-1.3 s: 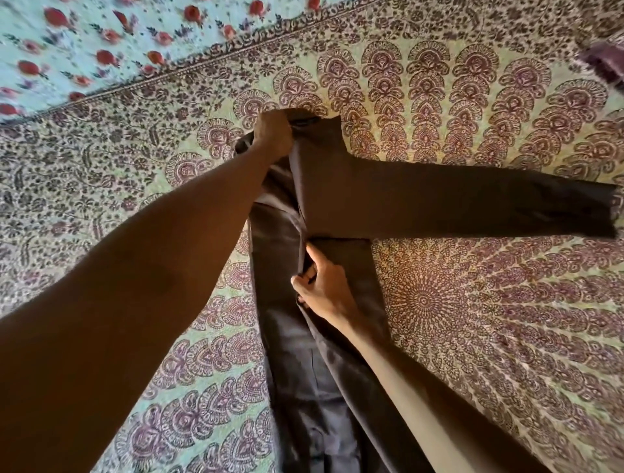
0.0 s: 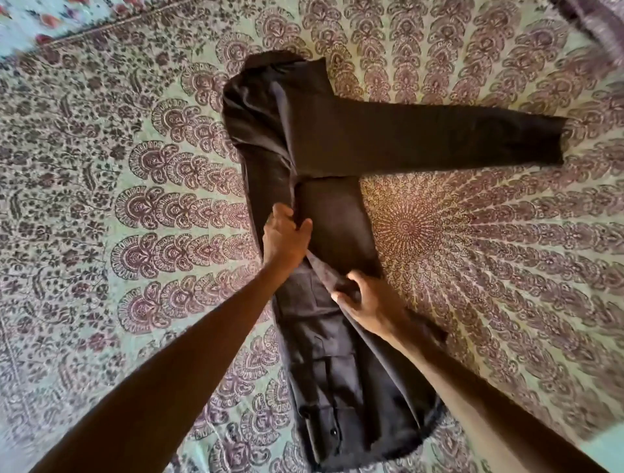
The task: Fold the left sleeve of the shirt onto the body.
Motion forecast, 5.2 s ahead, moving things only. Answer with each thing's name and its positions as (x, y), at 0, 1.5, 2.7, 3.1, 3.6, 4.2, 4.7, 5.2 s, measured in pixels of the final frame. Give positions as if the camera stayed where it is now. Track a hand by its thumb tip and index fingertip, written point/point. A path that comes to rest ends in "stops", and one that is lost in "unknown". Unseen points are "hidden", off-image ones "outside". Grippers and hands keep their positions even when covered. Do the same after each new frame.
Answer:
dark brown button-up shirt: (322, 244) (329, 258) (339, 263) (333, 240) (340, 247) (333, 250) (328, 255) (327, 253)
left hand: (308, 221)/(292, 216) (346, 419)/(337, 408) (345, 215)/(339, 219) (339, 186)/(330, 196) (312, 166)/(306, 169) (311, 187)/(305, 197) (350, 293)/(340, 294) (338, 331)/(331, 337)
right hand: (332, 290)/(344, 276) (395, 435)/(393, 397) (409, 226)/(404, 215) (448, 177)/(453, 147) (403, 240)/(402, 235) (417, 256)/(428, 256) (382, 352)/(382, 340) (389, 375)/(400, 378)

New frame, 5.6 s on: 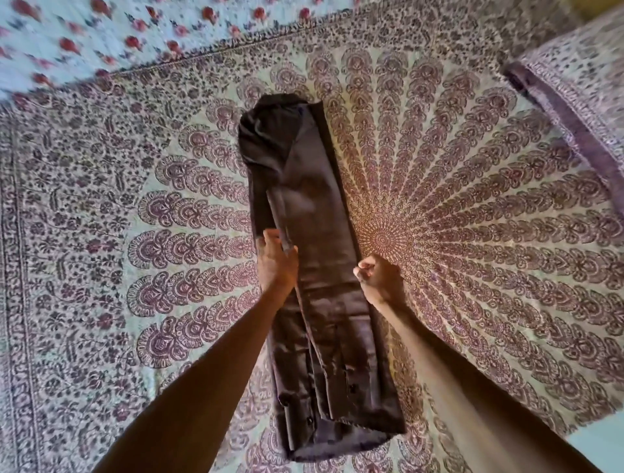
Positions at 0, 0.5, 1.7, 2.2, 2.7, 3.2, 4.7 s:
dark brown button-up shirt: (312, 263) (302, 233) (305, 229) (305, 219) (307, 226) (307, 229) (313, 259)
left hand: (293, 247)/(282, 237) (272, 177)/(270, 189) (281, 196)/(281, 190) (277, 178)/(280, 167) (291, 188)/(296, 167) (309, 186)/(310, 161) (326, 369)/(316, 367)
right hand: (356, 268)/(359, 267) (319, 133)/(324, 131) (327, 124)/(321, 125) (325, 132)/(329, 150) (337, 207)/(343, 207) (330, 245)/(343, 238) (366, 380)/(376, 372)

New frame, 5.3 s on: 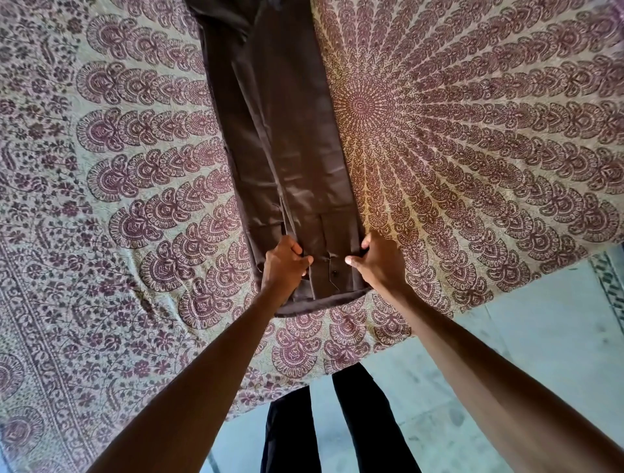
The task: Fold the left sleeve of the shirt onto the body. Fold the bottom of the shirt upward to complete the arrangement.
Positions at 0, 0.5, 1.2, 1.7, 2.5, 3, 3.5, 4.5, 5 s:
dark brown button-up shirt: (285, 132) (284, 133) (286, 143) (270, 105) (260, 72) (262, 59) (263, 61) outside outside
left hand: (311, 258)/(299, 253) (279, 281)/(297, 245) (244, 283)/(270, 267) (235, 209)/(240, 192) (206, 107)/(216, 122) (205, 85)/(211, 100) (213, 151)/(233, 127) (191, 0)/(203, 12) (195, 7)/(196, 23)
right hand: (344, 258)/(364, 247) (380, 260)/(361, 233) (374, 249)/(351, 246) (350, 186)/(345, 168) (319, 60)/(324, 79) (318, 52)/(323, 70) (343, 104)/(322, 95) outside outside

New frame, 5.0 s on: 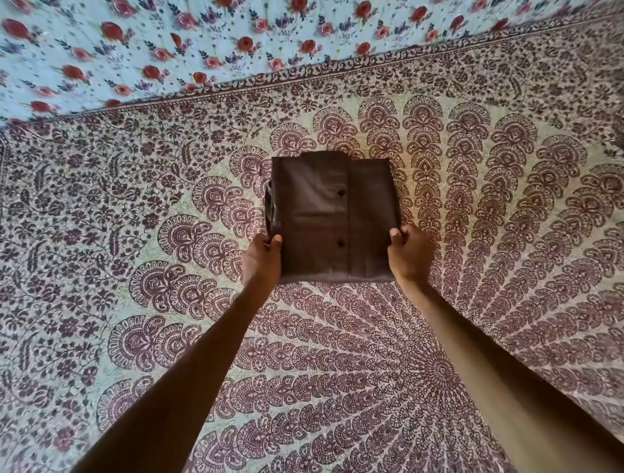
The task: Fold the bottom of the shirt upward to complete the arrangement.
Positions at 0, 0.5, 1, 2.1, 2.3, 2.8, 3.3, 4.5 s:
dark brown button-up shirt: (333, 218) (333, 221) (332, 295) (336, 432) (337, 431) (313, 443) (315, 440) (312, 435)
left hand: (275, 235)/(271, 240) (295, 214)/(278, 224) (277, 283)/(272, 273) (265, 444)/(268, 444) (273, 436)/(261, 432) (245, 423)/(220, 408) (253, 398)/(227, 397) (239, 354)/(232, 373)
right hand: (395, 231)/(393, 240) (365, 220)/(377, 223) (373, 287)/(375, 269) outside/(306, 470) (399, 403)/(422, 380) (381, 441)/(405, 424) (369, 401)/(374, 401) (361, 353)/(364, 362)

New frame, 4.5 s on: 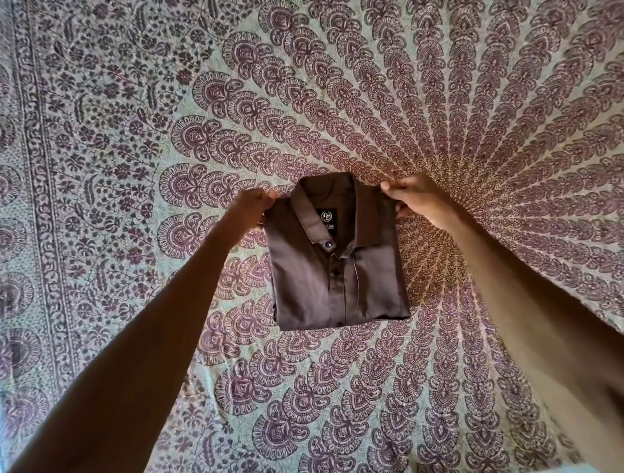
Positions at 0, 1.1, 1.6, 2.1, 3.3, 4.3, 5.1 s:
left hand: (275, 194)/(270, 207) (269, 203)/(268, 212) (290, 208)/(282, 210) (280, 210)/(282, 222) (291, 266)/(278, 263) (273, 290)/(279, 300) (279, 306)/(280, 309)
right hand: (383, 190)/(385, 200) (384, 184)/(388, 200) (377, 197)/(384, 207) (376, 204)/(376, 206) (390, 251)/(397, 238) (401, 279)/(400, 281) (405, 292)/(405, 290)

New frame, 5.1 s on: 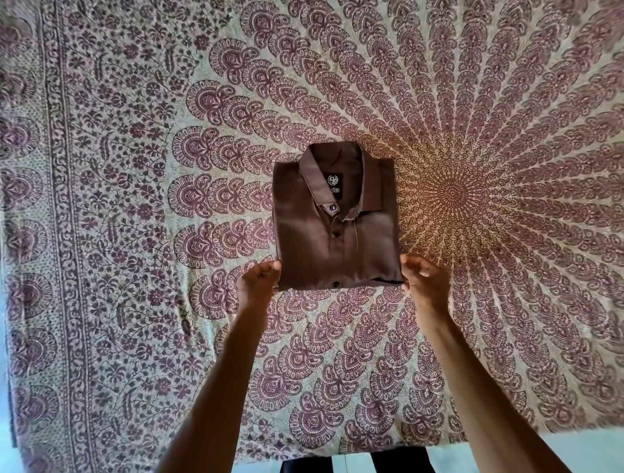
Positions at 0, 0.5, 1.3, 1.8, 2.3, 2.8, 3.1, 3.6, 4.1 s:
left hand: (281, 266)/(281, 268) (279, 266)/(281, 268) (273, 262)/(274, 265) (276, 262)/(278, 266) (273, 274)/(278, 281) (271, 280)/(275, 277) (268, 257)/(276, 265) (274, 236)/(278, 248) (273, 210)/(273, 214)
right hand: (402, 259)/(402, 257) (394, 267)/(395, 264) (400, 253)/(402, 264) (395, 251)/(396, 255) (405, 267)/(402, 270) (408, 274)/(408, 269) (406, 249)/(402, 259) (400, 225)/(400, 229) (400, 202)/(400, 207)

